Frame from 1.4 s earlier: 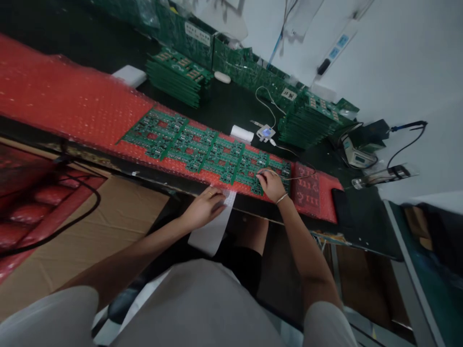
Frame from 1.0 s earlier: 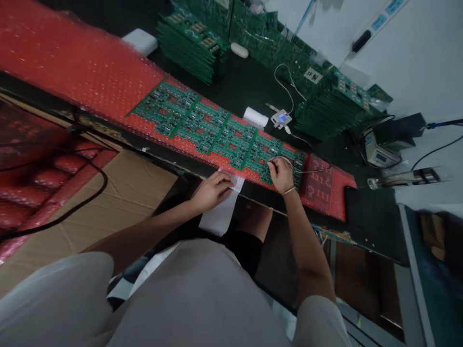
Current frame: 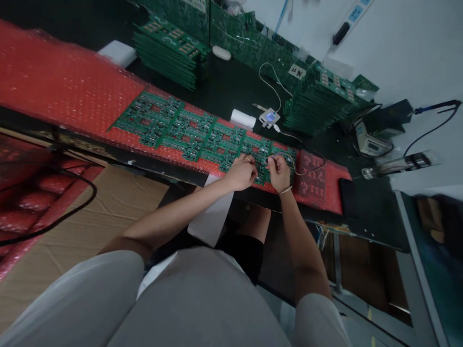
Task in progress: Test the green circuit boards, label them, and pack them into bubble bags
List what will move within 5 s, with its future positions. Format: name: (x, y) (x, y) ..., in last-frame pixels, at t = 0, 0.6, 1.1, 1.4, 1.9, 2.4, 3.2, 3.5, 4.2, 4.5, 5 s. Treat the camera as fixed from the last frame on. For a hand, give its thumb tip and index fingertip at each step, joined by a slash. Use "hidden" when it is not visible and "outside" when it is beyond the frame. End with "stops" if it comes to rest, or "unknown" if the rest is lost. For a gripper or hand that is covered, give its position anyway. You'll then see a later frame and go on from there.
white test probe cable: (295, 172) (292, 167) (262, 144) (260, 144) (259, 142) (265, 142) (270, 142) (272, 142) (266, 134) (266, 135) (264, 138)
left hand: (254, 174)/(255, 178) (256, 193)/(258, 181) (230, 191)/(234, 188) (222, 196)/(224, 194) (227, 194)/(229, 195) (229, 173)/(231, 177) (244, 146)/(246, 150) (245, 146)/(251, 147) (240, 169)/(239, 150) (233, 170)/(232, 151) (226, 190)/(228, 190)
right hand: (270, 158)/(269, 162) (264, 155)/(263, 157) (251, 156)/(247, 157) (250, 156)/(247, 156) (249, 155)/(248, 155) (254, 152)/(254, 152) (259, 149)/(258, 149) (260, 149)/(260, 148) (237, 120)/(241, 128) (235, 123)/(238, 129) (234, 125)/(235, 128)

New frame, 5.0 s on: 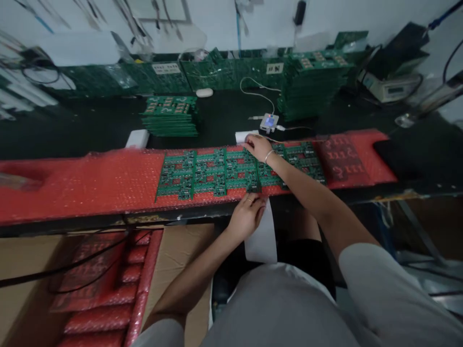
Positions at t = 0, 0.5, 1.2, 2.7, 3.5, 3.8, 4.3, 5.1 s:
white test probe cable: (275, 141) (279, 143) (280, 145) (283, 160) stops
left hand: (264, 207)/(266, 205) (270, 210)/(271, 210) (243, 164)/(246, 166) (232, 172)/(242, 163) (255, 226)/(256, 209) (248, 216)/(248, 211) stops
right hand: (243, 144)/(245, 146) (243, 144)/(245, 145) (244, 141)/(246, 144) (244, 170)/(250, 173) (246, 168)/(253, 172) (246, 168)/(253, 172) (246, 170)/(252, 174) (244, 173)/(250, 176)

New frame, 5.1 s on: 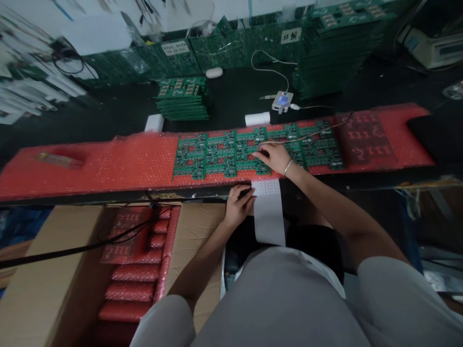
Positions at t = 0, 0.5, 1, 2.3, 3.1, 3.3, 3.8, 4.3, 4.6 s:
white test probe cable: (295, 140) (297, 140) (297, 141) (287, 128) (284, 132) (285, 131) (284, 132) (286, 133) (289, 133)
left hand: (255, 197)/(256, 191) (253, 194)/(254, 194) (251, 174)/(253, 175) (262, 177)/(263, 173) (259, 197)/(259, 192) (256, 194)/(258, 193) (251, 193)/(255, 194) (236, 139)/(239, 141) (239, 141)/(243, 143)
right hand: (252, 154)/(258, 157) (252, 154)/(258, 157) (254, 150)/(260, 153) (247, 147)/(245, 149) (243, 152)/(243, 152) (243, 151)/(243, 152) (243, 152)/(243, 152) (246, 147)/(246, 149) (250, 140)/(251, 143)

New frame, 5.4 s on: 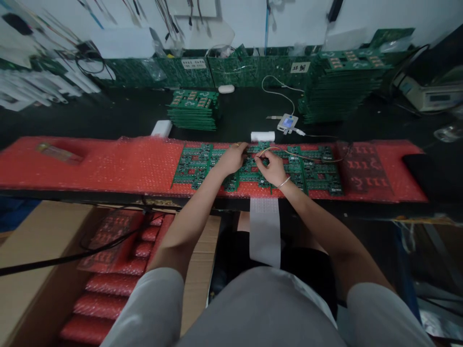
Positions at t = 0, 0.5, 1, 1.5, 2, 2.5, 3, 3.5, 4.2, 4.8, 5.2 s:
white test probe cable: (295, 156) (296, 157) (296, 156) (279, 143) (273, 145) (275, 147) (275, 148) (276, 149) (274, 154) (268, 162) (274, 163)
left hand: (244, 156)/(249, 151) (256, 174)/(250, 158) (253, 177)/(248, 158) (237, 180)/(228, 162) (240, 194)/(239, 186) (260, 213)/(261, 211) (250, 205)/(254, 208) (228, 156)/(230, 158) (224, 165)/(234, 161) (207, 177)/(216, 169) (262, 217)/(262, 215)
right hand: (256, 157)/(257, 159) (264, 149)/(263, 149) (258, 146)/(258, 147) (234, 145)/(235, 147) (228, 146)/(229, 147) (229, 144)/(230, 145) (230, 144)/(230, 145) (231, 144)/(230, 145) (228, 146)/(229, 150) (224, 175)/(225, 175) (224, 173)/(226, 173)

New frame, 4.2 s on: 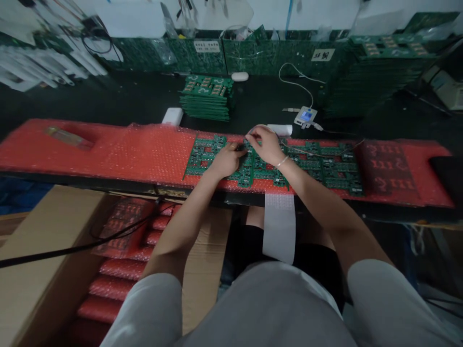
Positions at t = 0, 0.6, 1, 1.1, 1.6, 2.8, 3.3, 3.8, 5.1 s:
white test probe cable: (293, 148) (286, 156) (292, 158) (291, 158) (290, 159) (291, 158) (279, 147) (278, 151) (279, 151)
left hand: (238, 157)/(248, 154) (223, 169)/(232, 161) (277, 213)/(278, 210) (278, 211)/(279, 208) (275, 206)/(277, 208) (244, 183)/(245, 180) (244, 188)/(248, 182) (246, 189)/(248, 181) (279, 207)/(280, 208)
right hand: (246, 137)/(246, 141) (239, 167)/(240, 167) (239, 165)/(241, 166) (239, 165)/(241, 166) (240, 165)/(242, 166) (244, 159)/(244, 162) (233, 159)/(228, 161) (231, 161)/(225, 164) (229, 161)/(229, 163)

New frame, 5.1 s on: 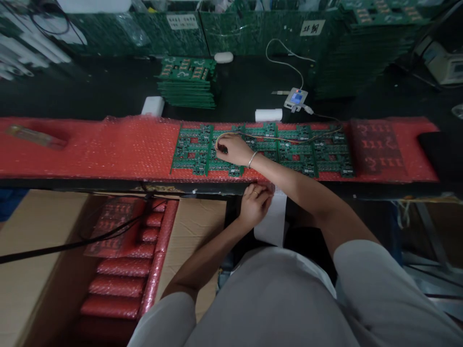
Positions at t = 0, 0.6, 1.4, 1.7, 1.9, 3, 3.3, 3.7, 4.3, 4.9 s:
white test probe cable: (269, 138) (276, 131) (276, 131) (275, 131) (271, 137) (255, 125) (252, 123) (253, 124) (251, 123) (255, 128)
left hand: (271, 195)/(273, 196) (213, 144)/(215, 147) (210, 142)/(216, 137) (219, 152)/(222, 147) (221, 152)/(222, 145) (259, 192)/(260, 189) (275, 199)/(275, 197) (276, 196)/(277, 197) (269, 194)/(272, 197) (198, 138)/(202, 141)
right hand: (217, 151)/(217, 153) (231, 137)/(229, 138) (231, 139)/(227, 139) (225, 132)/(224, 134) (218, 124)/(217, 126) (198, 123)/(202, 127) (198, 122)/(202, 124) (199, 122)/(202, 124) (197, 119)/(200, 123) (204, 127)/(209, 131)

